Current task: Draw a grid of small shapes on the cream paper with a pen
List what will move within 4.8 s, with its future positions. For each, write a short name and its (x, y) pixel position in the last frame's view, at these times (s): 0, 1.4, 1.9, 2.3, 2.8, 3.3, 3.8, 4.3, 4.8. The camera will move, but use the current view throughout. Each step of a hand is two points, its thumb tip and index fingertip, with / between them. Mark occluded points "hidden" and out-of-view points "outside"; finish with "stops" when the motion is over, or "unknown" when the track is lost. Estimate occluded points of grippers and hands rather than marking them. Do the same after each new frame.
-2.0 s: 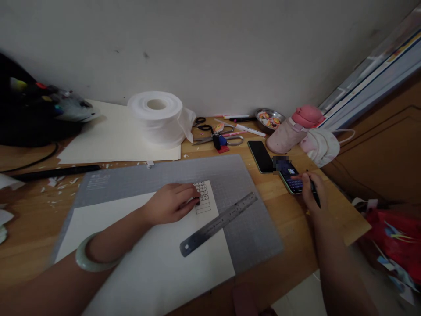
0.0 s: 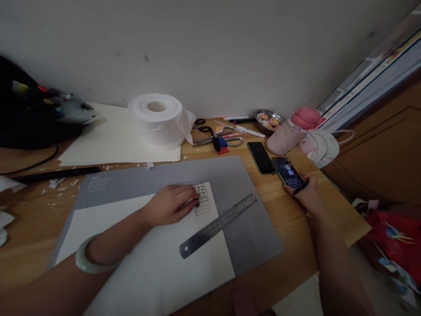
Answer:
black dual-tip pen: (301, 187) (299, 188) (293, 181) (289, 175) (284, 169) (249, 181) (234, 185) stops
left hand: (195, 200)/(197, 202) (195, 200)/(198, 202) (196, 201)/(198, 202) (196, 205)/(200, 206) (195, 204)/(200, 205) (189, 194)/(196, 193) (191, 193)/(198, 194) stops

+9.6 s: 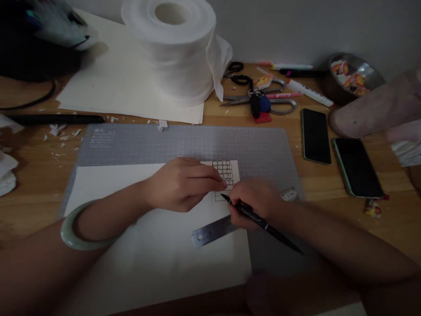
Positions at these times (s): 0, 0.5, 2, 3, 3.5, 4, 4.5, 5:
black dual-tip pen: (261, 222) (255, 222) (257, 219) (267, 193) (259, 173) (255, 172) (259, 173) (244, 236)
right hand: (234, 207)/(232, 208) (231, 207)/(230, 210) (233, 201)/(233, 207) (230, 191)/(235, 189) (233, 182)/(230, 177) (230, 183)/(226, 181) (236, 184)/(231, 184) (224, 213)/(221, 211)

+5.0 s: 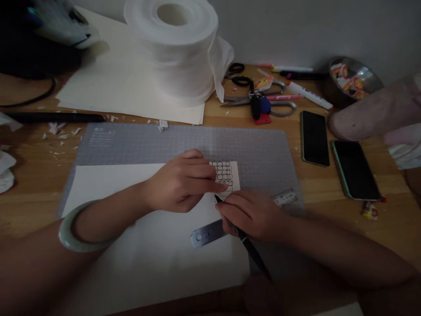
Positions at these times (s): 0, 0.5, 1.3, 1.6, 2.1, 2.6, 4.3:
black dual-tip pen: (243, 237) (229, 237) (275, 172) (263, 161) (256, 157) (222, 136) (217, 146)
left hand: (207, 182)/(227, 192) (208, 184)/(227, 193) (205, 183)/(226, 192) (214, 186)/(227, 189) (219, 192)/(223, 197) stops
right hand: (223, 214)/(221, 211) (219, 207)/(217, 206) (246, 176)/(244, 179) (237, 167)/(240, 167) (232, 165)/(235, 165) (203, 149)/(209, 157) (203, 170)/(211, 175)

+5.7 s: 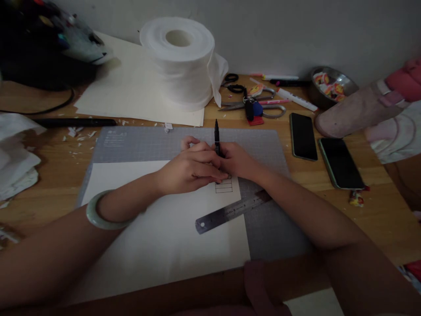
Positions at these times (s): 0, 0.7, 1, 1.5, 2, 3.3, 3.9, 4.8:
black dual-tip pen: (221, 140) (230, 135) stops

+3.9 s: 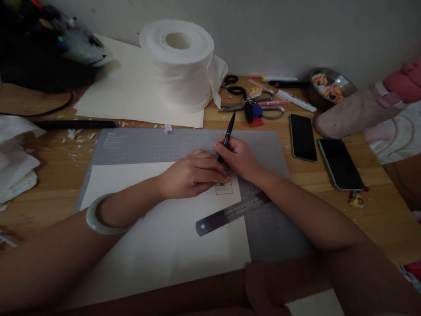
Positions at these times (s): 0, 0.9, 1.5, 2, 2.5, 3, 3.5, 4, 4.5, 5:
black dual-tip pen: (227, 138) (228, 138) (233, 134) (241, 131) (247, 169) (254, 211) (249, 218) (247, 215) (246, 215) (249, 214)
right hand: (213, 143)/(216, 152) (214, 141)/(216, 150) (219, 133)/(222, 145) (228, 125)/(218, 137) unknown

